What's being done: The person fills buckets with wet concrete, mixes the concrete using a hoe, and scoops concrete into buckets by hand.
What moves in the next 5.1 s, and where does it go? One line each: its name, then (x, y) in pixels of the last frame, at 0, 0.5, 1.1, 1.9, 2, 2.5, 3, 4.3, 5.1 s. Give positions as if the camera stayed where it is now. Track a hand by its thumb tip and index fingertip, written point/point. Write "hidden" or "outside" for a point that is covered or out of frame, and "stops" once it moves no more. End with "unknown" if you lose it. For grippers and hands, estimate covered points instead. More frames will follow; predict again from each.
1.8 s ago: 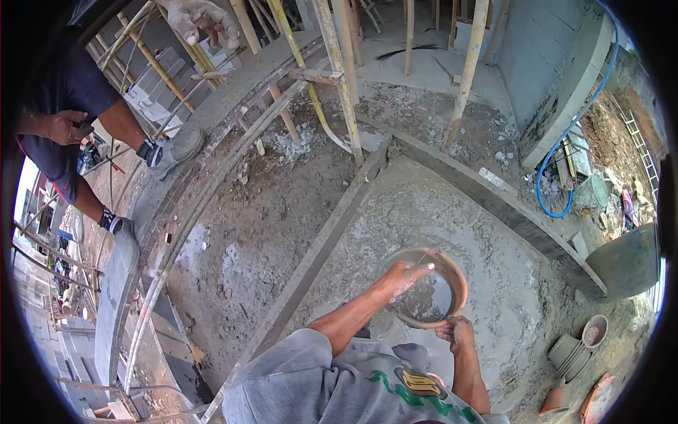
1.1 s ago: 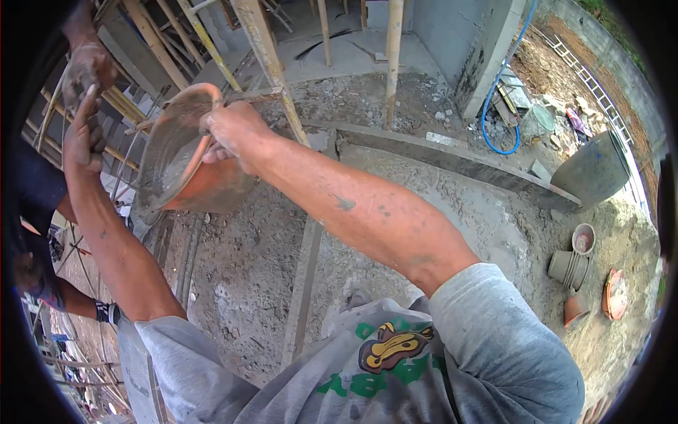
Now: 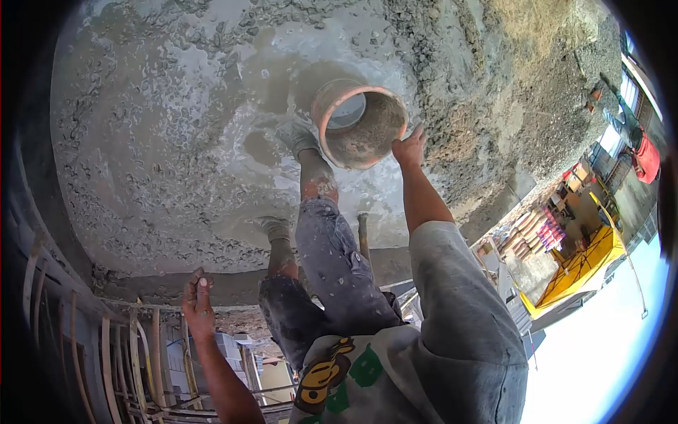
cement-stained orange bucket with wire handle: (358, 123) (378, 59) (186, 296) (361, 270) (380, 248) (342, 207) (191, 210) outside outside
left hand: (201, 281)/(200, 273) (183, 284)/(185, 268) (250, 373)/(224, 366) (381, 284)/(388, 278) (390, 259)/(399, 251) (367, 211)/(381, 198) (187, 223)/(214, 221) (387, 326)/(384, 320) (346, 234)/(330, 210)
right hand: (399, 137)/(420, 125) (389, 58)/(395, 50) (178, 338)/(141, 325) (316, 306)/(311, 300) (349, 287)/(348, 280) (296, 221)/(290, 207) (123, 222)/(116, 214) outside outside

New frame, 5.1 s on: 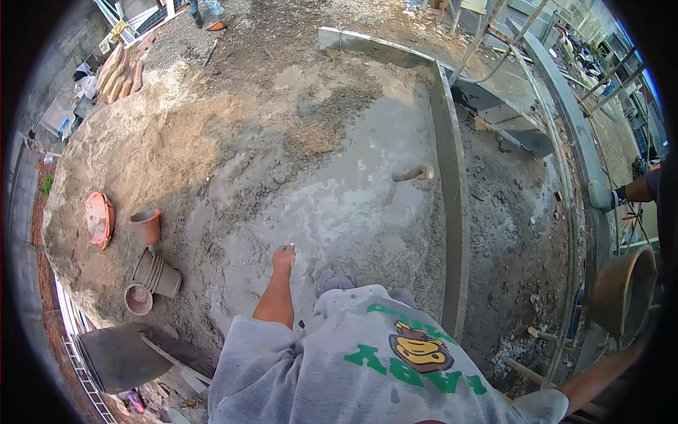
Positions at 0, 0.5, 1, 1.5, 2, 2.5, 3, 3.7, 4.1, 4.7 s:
stack of nested orange buckets: hidden hidden (104, 274) (104, 274) (104, 274) (260, 383) (284, 352) (261, 235) (273, 221) (273, 221)
hoe with wooden handle: (412, 173) (412, 173) (412, 173) (412, 173) (412, 173) (412, 173) (412, 173) (413, 173) (410, 164) (403, 209)
left hand: (290, 245)/(290, 249) (260, 278)/(264, 283) (196, 268)/(203, 271) (224, 307)/(233, 307) (255, 315)/(263, 314) (300, 354)/(317, 350) (296, 324)/(306, 327) (376, 223)/(384, 221) (416, 162)/(422, 165) (409, 196)/(418, 190)

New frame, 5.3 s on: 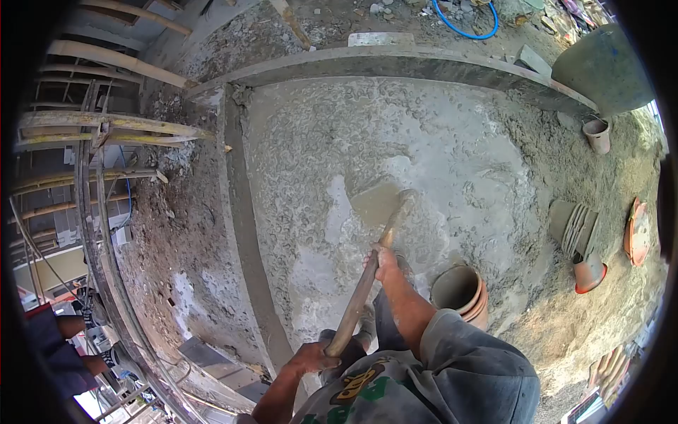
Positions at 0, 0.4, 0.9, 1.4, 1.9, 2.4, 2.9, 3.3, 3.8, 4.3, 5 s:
hoe with wooden handle: (375, 260) (410, 130) (380, 142) (339, 237) (366, 168) (371, 179) (323, 274) (340, 223) (356, 141) (336, 219) (344, 160)
left hand: (340, 361)/(335, 347) (390, 219)/(386, 212) (392, 215)/(388, 219) (330, 314)/(324, 313) (377, 267)/(372, 266) (382, 245)/(378, 253) (308, 341)/(306, 345) (328, 314)/(322, 312) (370, 197)/(370, 209) (338, 284)/(336, 295) (358, 250)/(355, 249)
right hand: (373, 241)/(371, 245) (408, 125)/(410, 127) (388, 130)/(392, 133) (349, 234)/(350, 237) (377, 169)/(381, 170) (390, 165)/(391, 167) (330, 270)/(333, 274) (340, 225)/(343, 227) (362, 124)/(364, 126) (351, 206)/(352, 208) (350, 158)/(354, 160)

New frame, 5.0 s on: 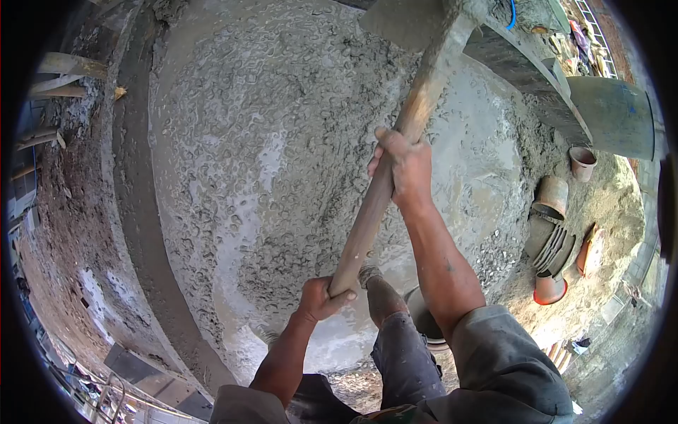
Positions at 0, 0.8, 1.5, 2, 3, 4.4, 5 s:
hoe with wooden handle: (400, 148) (329, 239) (318, 256) (287, 94) (352, 251) (300, 347) (237, 93)
left hand: (351, 299)/(339, 292) (315, 346)/(314, 358) (296, 382)/(290, 376) (291, 186)/(310, 203) (358, 359)/(350, 353) outside (271, 192)/(273, 200)
right hand: (378, 137)/(380, 142) (324, 212)/(324, 213) (286, 270)/(288, 270) (281, 61)/(288, 63) (322, 279)/(329, 276) (281, 355)/(284, 355) (228, 68)/(241, 68)

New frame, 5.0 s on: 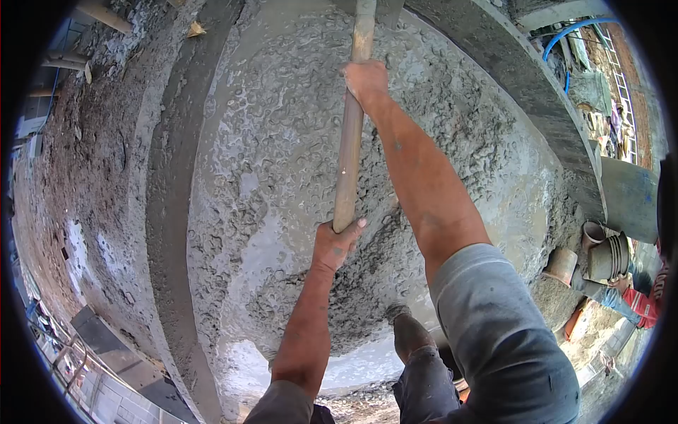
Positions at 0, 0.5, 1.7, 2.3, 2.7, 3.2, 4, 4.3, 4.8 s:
hoe with wooden handle: (356, 95) (325, 147) (413, 111) (389, 182) (346, 332) (400, 330) (394, 303) (317, 384) (428, 196)
left hand: (367, 222)/(359, 228) (343, 280)/(338, 292) (407, 236)/(389, 243) (385, 311)/(378, 319) outside outside/(327, 421) (368, 406)/(355, 409) outside (373, 373)/(359, 359)
right hand: (349, 62)/(357, 67) (327, 104)/(334, 106) (409, 78)/(410, 83) (379, 140)/(382, 141) (340, 310)/(338, 308) (382, 344)/(380, 343) (387, 275)/(385, 275) (304, 379)/(305, 378) (405, 178)/(400, 178)

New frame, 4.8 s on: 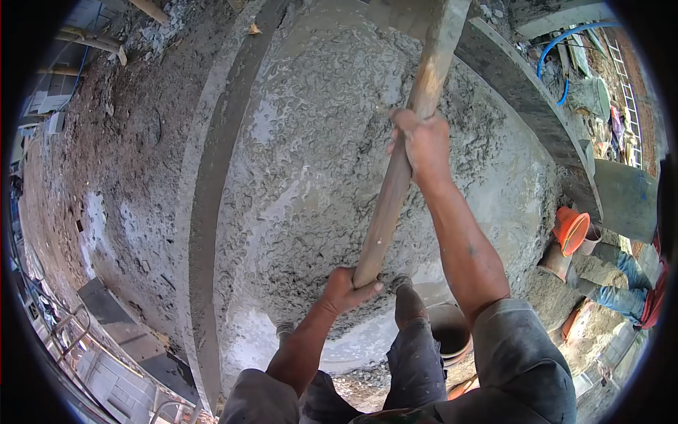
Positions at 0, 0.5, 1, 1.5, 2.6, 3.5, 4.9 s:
hoe with wooden handle: (411, 138) (339, 89) (301, 140) (292, 290) (346, 62) (317, 266) (365, 96)
left hand: (377, 290)/(365, 286) (352, 170)/(350, 193) (302, 238)/(306, 250) (280, 390)/(276, 395) (362, 121)/(370, 154) (299, 369)/(290, 366) (395, 187)/(396, 209)
right hand: (394, 118)/(393, 123) (330, 60)/(336, 62) (301, 106)/(317, 104) (289, 277)/(299, 278) (335, 41)/(343, 40) (319, 240)/(332, 236) (354, 67)/(364, 65)

